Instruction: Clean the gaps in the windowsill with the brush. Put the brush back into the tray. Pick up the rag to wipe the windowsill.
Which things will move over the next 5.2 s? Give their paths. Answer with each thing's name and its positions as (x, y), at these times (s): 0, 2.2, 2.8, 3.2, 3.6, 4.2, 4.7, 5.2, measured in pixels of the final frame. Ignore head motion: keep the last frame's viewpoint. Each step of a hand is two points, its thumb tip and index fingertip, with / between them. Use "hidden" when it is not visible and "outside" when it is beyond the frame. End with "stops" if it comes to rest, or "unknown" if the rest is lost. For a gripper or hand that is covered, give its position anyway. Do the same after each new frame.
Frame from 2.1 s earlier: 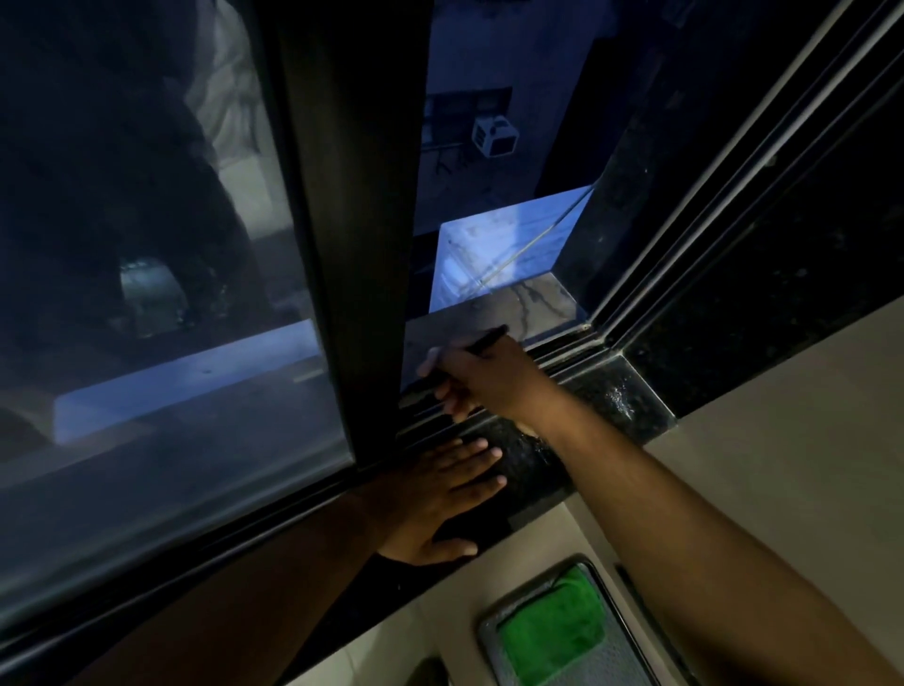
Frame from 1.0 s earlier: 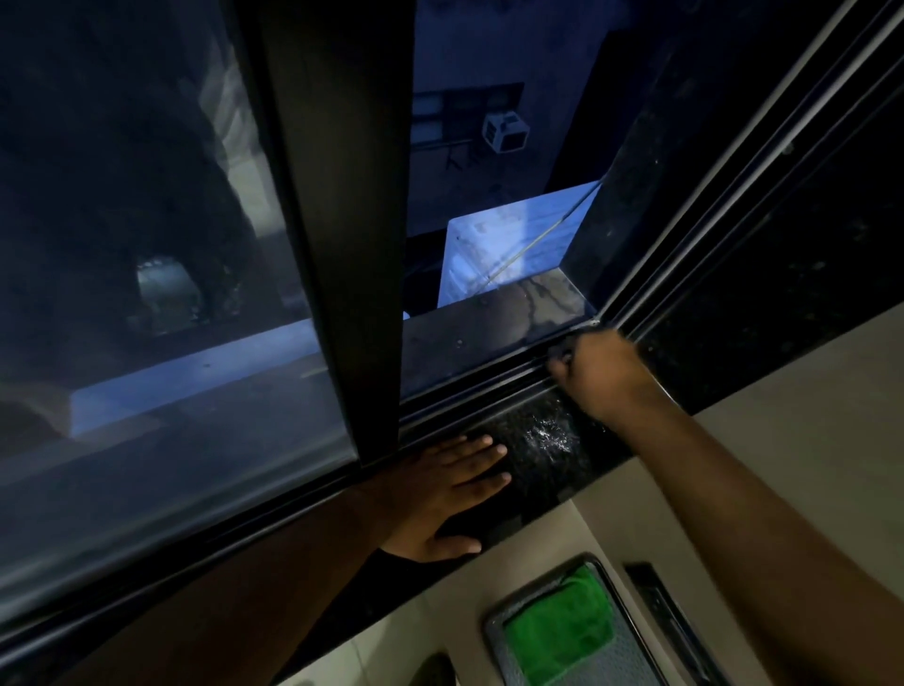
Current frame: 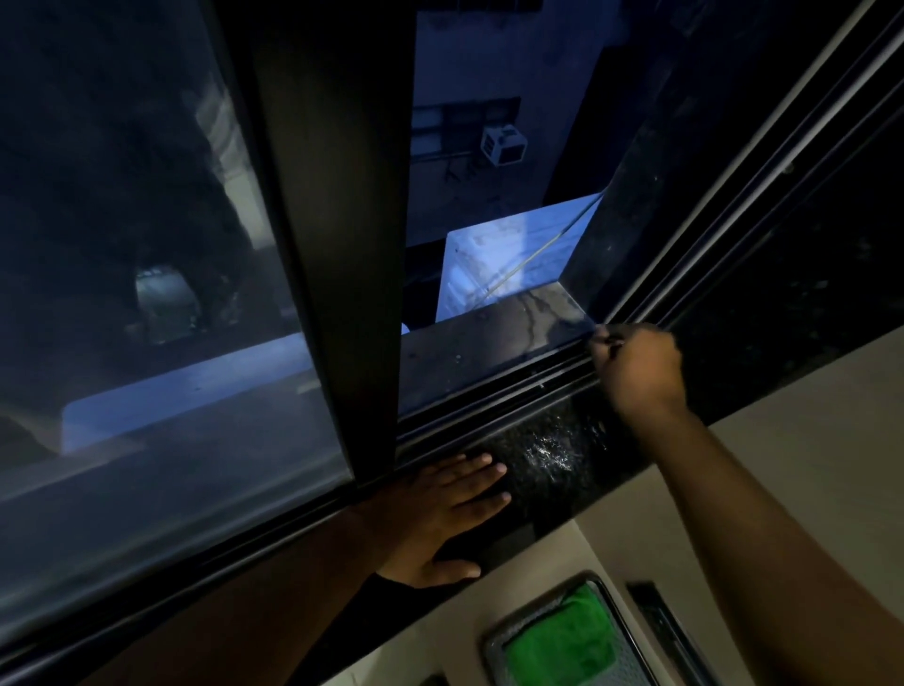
black paintbrush with metal band: (613, 341) (442, 552) (324, 574) (312, 586) (294, 580) stops
green rag: (561, 641) (561, 641) (561, 641) (561, 641) (561, 641) (572, 651) (566, 657) (655, 622)
left hand: (478, 558)/(502, 485) (435, 548)/(440, 553) (273, 583)/(296, 569) (260, 581)/(289, 556) (400, 632)/(407, 598) (537, 637)/(527, 632) (553, 651)/(550, 653) (621, 602)/(648, 614)
right hand: (600, 335)/(598, 342) (402, 645)/(415, 599) (313, 603)/(303, 620) (296, 621)/(290, 651) outside (571, 658)/(577, 683) (575, 668)/(570, 665) (666, 633)/(667, 612)

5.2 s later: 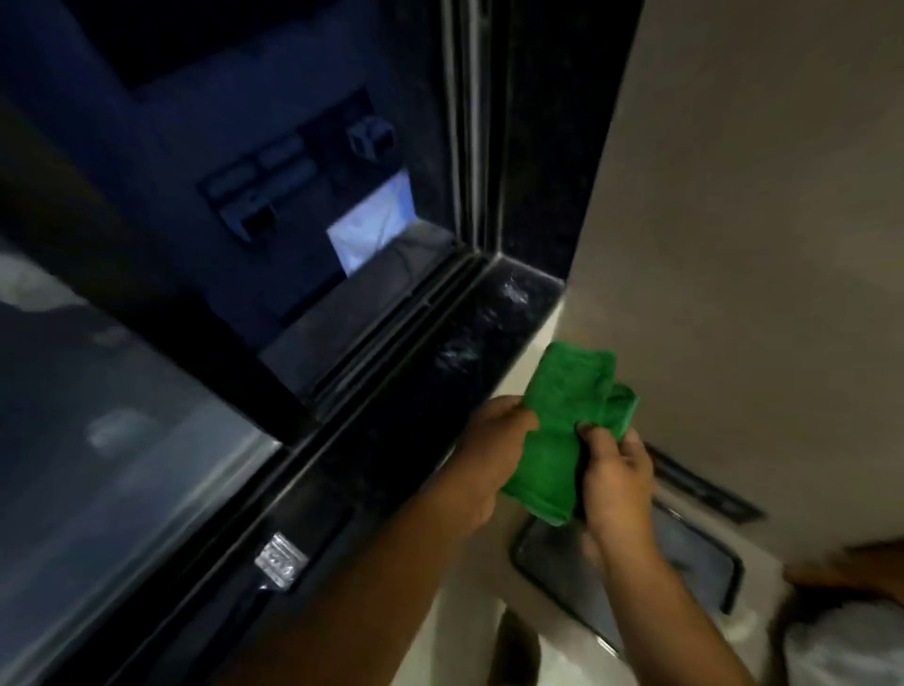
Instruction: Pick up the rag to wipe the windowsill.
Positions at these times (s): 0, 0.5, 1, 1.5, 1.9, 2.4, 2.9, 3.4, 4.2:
green rag: (565, 429) (451, 370) (479, 347) (516, 310) (500, 305) (514, 309) (520, 311) (534, 317) (500, 314)
left hand: (533, 427)/(552, 424) (413, 418)/(408, 383) (437, 416)/(421, 387) (440, 413)/(425, 376) (440, 413)/(427, 376) (441, 411)/(428, 374) (444, 430)/(435, 383) stops
right hand: (578, 432)/(572, 417) (429, 369)/(450, 324) (452, 350)/(456, 312) (498, 312)/(528, 282) (476, 299)/(514, 275) (486, 310)/(518, 272) (494, 310)/(500, 273) (515, 317)/(525, 281) (463, 300)/(495, 271)

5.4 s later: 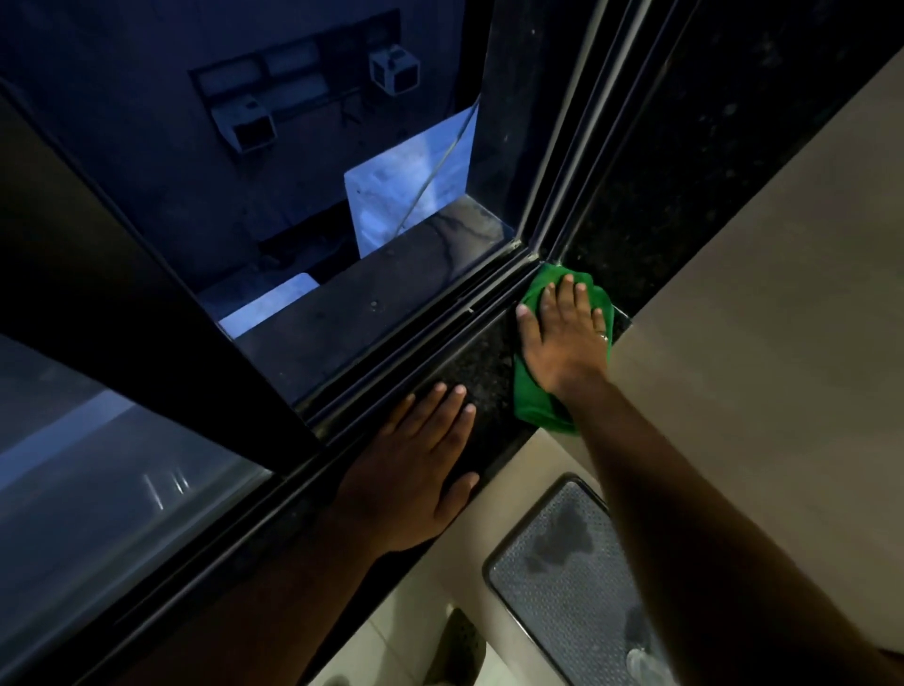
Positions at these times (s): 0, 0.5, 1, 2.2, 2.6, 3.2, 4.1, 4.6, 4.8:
green rag: (561, 348) (553, 340) (572, 345) (530, 386) (505, 421) (445, 484) (454, 467) (419, 506) (465, 452)
left hand: (468, 471)/(463, 408) (467, 468)/(462, 405) (469, 468)/(457, 400) (454, 488)/(440, 408) (520, 438)/(500, 379) (491, 482)/(482, 423) (486, 453)/(492, 397) (463, 497)/(468, 434) (507, 451)/(511, 390)
right hand: (519, 310)/(551, 286) (523, 307)/(550, 280) (537, 323)/(554, 287) (490, 366)/(513, 326) (559, 344)/(560, 313) (525, 361)/(542, 321) (528, 355)/(544, 318) (529, 354)/(544, 319) (557, 347)/(587, 322)

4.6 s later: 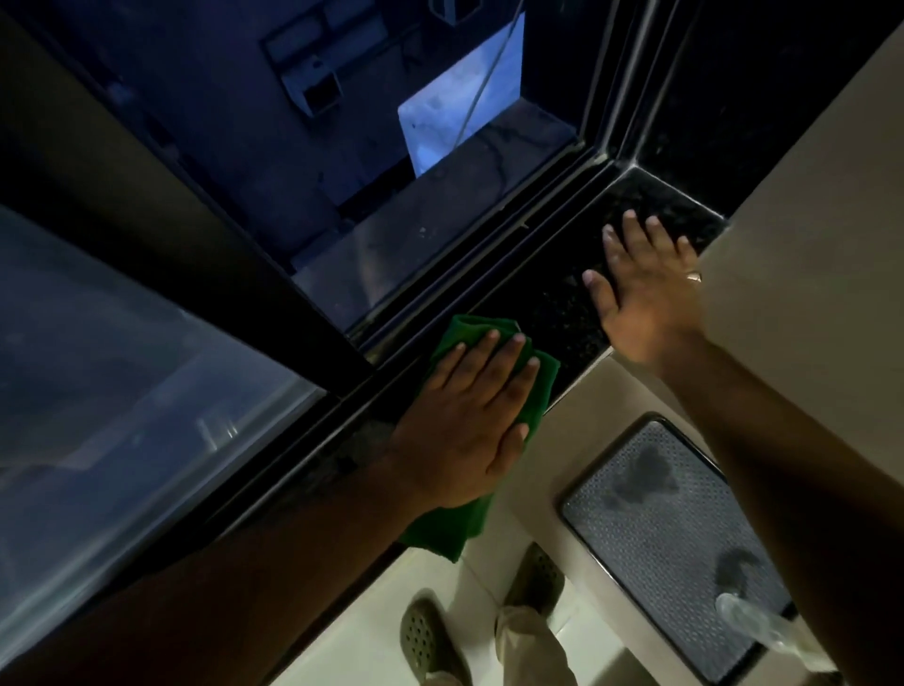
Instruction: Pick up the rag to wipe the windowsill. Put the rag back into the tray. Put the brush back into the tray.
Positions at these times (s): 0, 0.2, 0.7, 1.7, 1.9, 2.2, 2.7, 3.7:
black paintbrush with metal band: (290, 531) (290, 531) (290, 531) (290, 531) (290, 531) (290, 531) (323, 521) (700, 550)
green rag: (477, 431) (525, 379) (539, 393) (650, 498) stops
left hand: (520, 420)/(525, 358) (567, 374)/(572, 309) (530, 387)/(523, 391) (623, 503)/(615, 493) (620, 534)/(605, 514) (422, 519)/(444, 503) (321, 557)/(307, 540) (689, 557)/(696, 557)
right hand: (595, 270)/(614, 230) (626, 255)/(667, 224) (562, 408)/(564, 427) (657, 529)/(654, 542) (665, 532)/(656, 549) (579, 531)/(574, 577) (380, 572)/(385, 616) (703, 567)/(694, 565)

